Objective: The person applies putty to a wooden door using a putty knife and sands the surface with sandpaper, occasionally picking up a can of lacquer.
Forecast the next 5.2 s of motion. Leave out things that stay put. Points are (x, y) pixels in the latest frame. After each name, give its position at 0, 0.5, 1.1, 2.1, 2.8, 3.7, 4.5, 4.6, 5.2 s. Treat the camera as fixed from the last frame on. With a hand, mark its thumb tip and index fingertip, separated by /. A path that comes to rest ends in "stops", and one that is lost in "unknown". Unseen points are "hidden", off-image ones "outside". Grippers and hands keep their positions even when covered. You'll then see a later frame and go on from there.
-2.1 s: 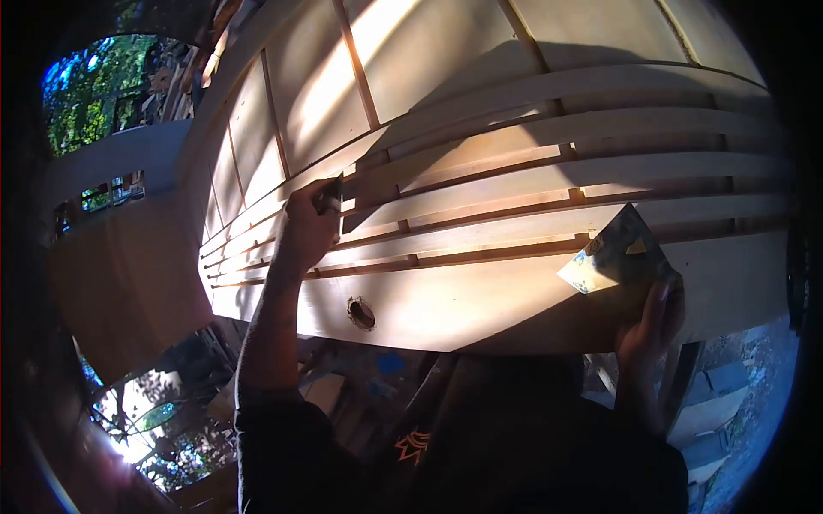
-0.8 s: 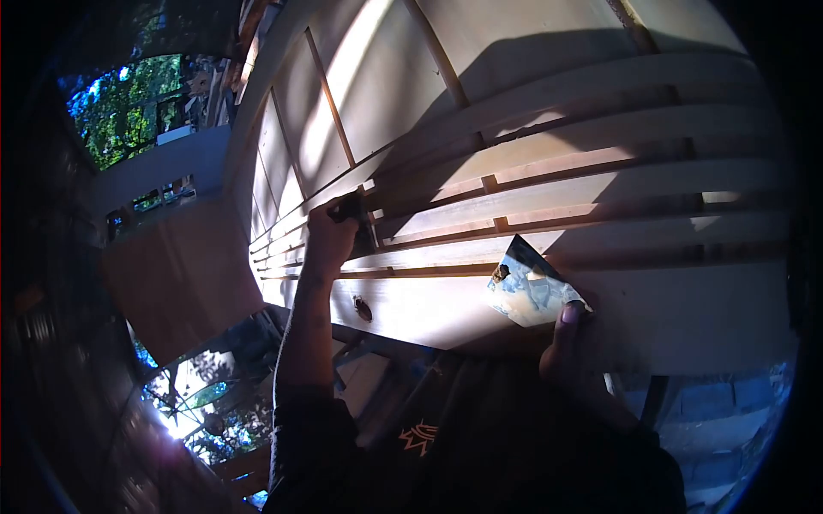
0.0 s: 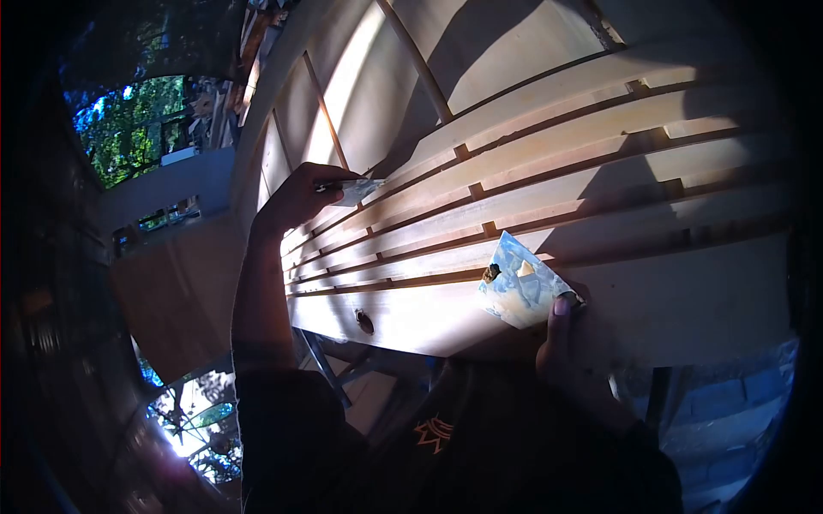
dark blue steel scraper blade: (356, 191) (394, 166) (355, 224) (270, 348) (277, 347) (287, 257) (294, 248) (313, 240) (324, 230)
wide metal scraper smeared with yellow putty: (523, 285) (524, 290) (491, 326) (307, 367) (325, 347) (364, 336) (359, 320) stops
left hand: (340, 198)/(356, 180) (385, 166)/(402, 143) (336, 228)/(353, 202) (273, 351)/(283, 360) (270, 344)/(279, 357) (278, 253)/(293, 258) (288, 247)/(306, 257) (302, 234)/(321, 244) (325, 243)/(339, 248)
right hand: (557, 296)/(544, 285) (568, 301)/(553, 281) (530, 355)/(524, 327) (313, 385)/(314, 369) (337, 353)/(336, 344) (367, 350)/(376, 337) (364, 336)/(374, 327) stops

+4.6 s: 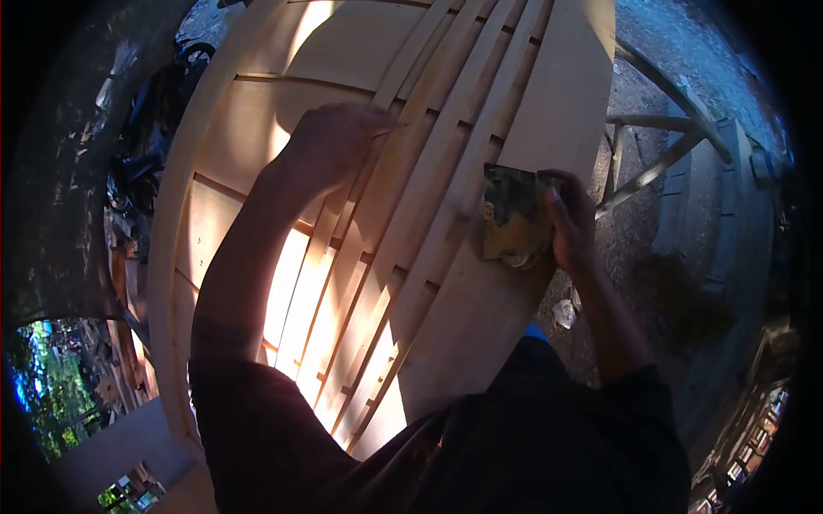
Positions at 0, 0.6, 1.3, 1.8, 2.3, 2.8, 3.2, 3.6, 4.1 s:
dark blue steel scraper blade: (379, 128) (375, 138) (359, 173) (368, 131) (385, 121) (322, 253) (353, 175) (319, 260) (300, 283)
left hand: (355, 135)/(395, 123) (379, 176)/(407, 156) (353, 190)/(385, 180) (360, 143)/(388, 127) (373, 128)/(397, 116) (315, 275)/(348, 260) (338, 192)/(374, 169) (317, 280)/(343, 267) (282, 295)/(320, 279)

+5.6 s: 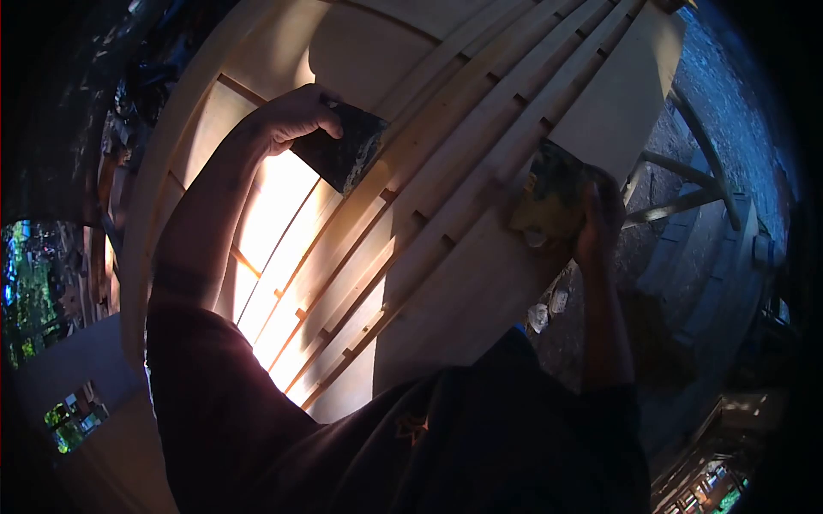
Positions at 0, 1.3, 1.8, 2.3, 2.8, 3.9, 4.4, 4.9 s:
dark blue steel scraper blade: (341, 145) (368, 326) (333, 362) (292, 232) (297, 239) (284, 246) (275, 278) (243, 371)
wide metal scraper smeared with yellow putty: (553, 194) (472, 303) (425, 308) (464, 277) (471, 271) (471, 272) (467, 276) (388, 284)
left hand: (339, 135)/(352, 120) (369, 341)/(391, 331) (324, 385)/(368, 374) (284, 259)/(325, 240) (291, 255)/(326, 249) (278, 238)/(296, 223) (266, 275)/(281, 251) (249, 389)/(242, 371)
right hand: (590, 185)/(588, 167) (519, 280)/(508, 264) (469, 293)/(472, 271) (507, 269)/(504, 252) (514, 272)/(515, 256) (514, 274)/(524, 241) (509, 277)/(516, 245) (419, 271)/(408, 254)

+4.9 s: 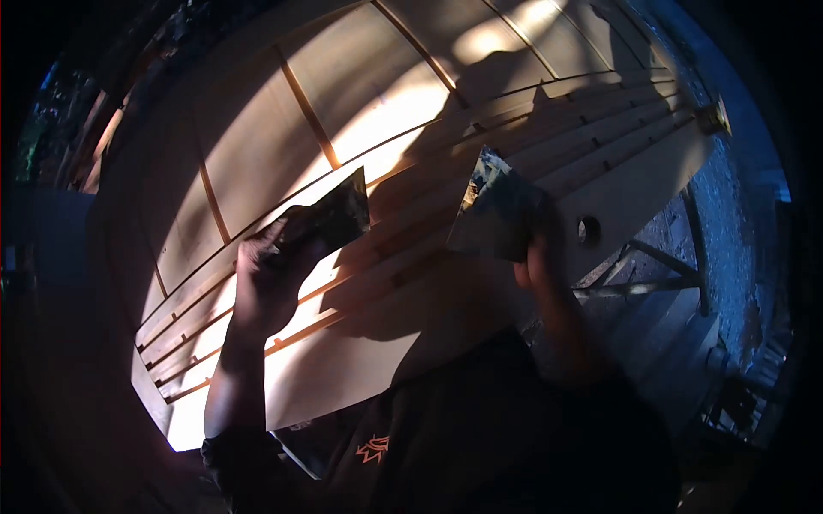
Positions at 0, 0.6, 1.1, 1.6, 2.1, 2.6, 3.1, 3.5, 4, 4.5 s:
dark blue steel scraper blade: (329, 217) (520, 232) (568, 260) (409, 213) (435, 181) (438, 171) (474, 146) (391, 187) (363, 199) (417, 196)
wide metal scraper smeared with yellow putty: (495, 209) (572, 185) (580, 188) (597, 161) (603, 168) stops
left hand: (320, 244)/(327, 217) (522, 274)/(544, 230) (588, 299)/(592, 243) (415, 248)/(404, 193) (433, 205)/(421, 166) (443, 191)/(424, 159) (478, 168)/(464, 136) (394, 209)/(378, 176) (376, 215)/(359, 188) (435, 214)/(415, 173)
right hand: (533, 204)/(523, 190) (601, 156)/(583, 149) (602, 164)/(589, 152) (619, 142)/(607, 140) (618, 144)/(605, 145) (619, 141)/(606, 147) (620, 153)/(609, 152) stops

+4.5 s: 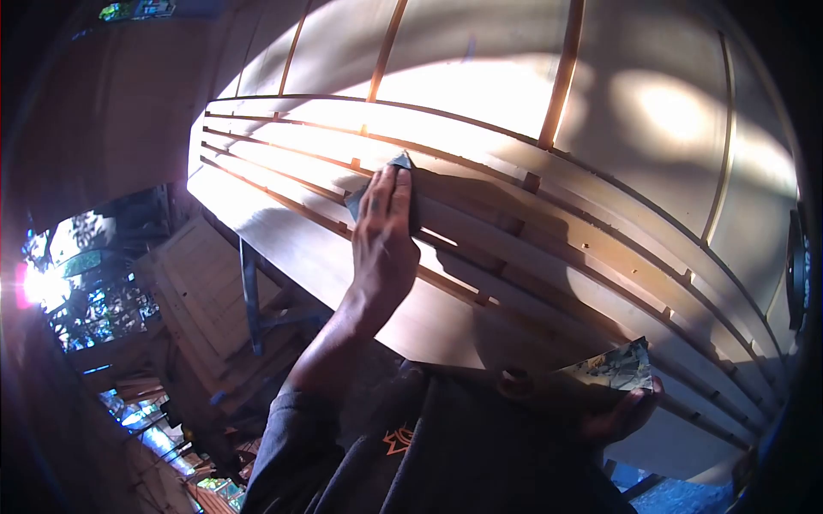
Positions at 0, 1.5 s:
left hand: (386, 219)/(402, 169) (371, 210)/(410, 166)

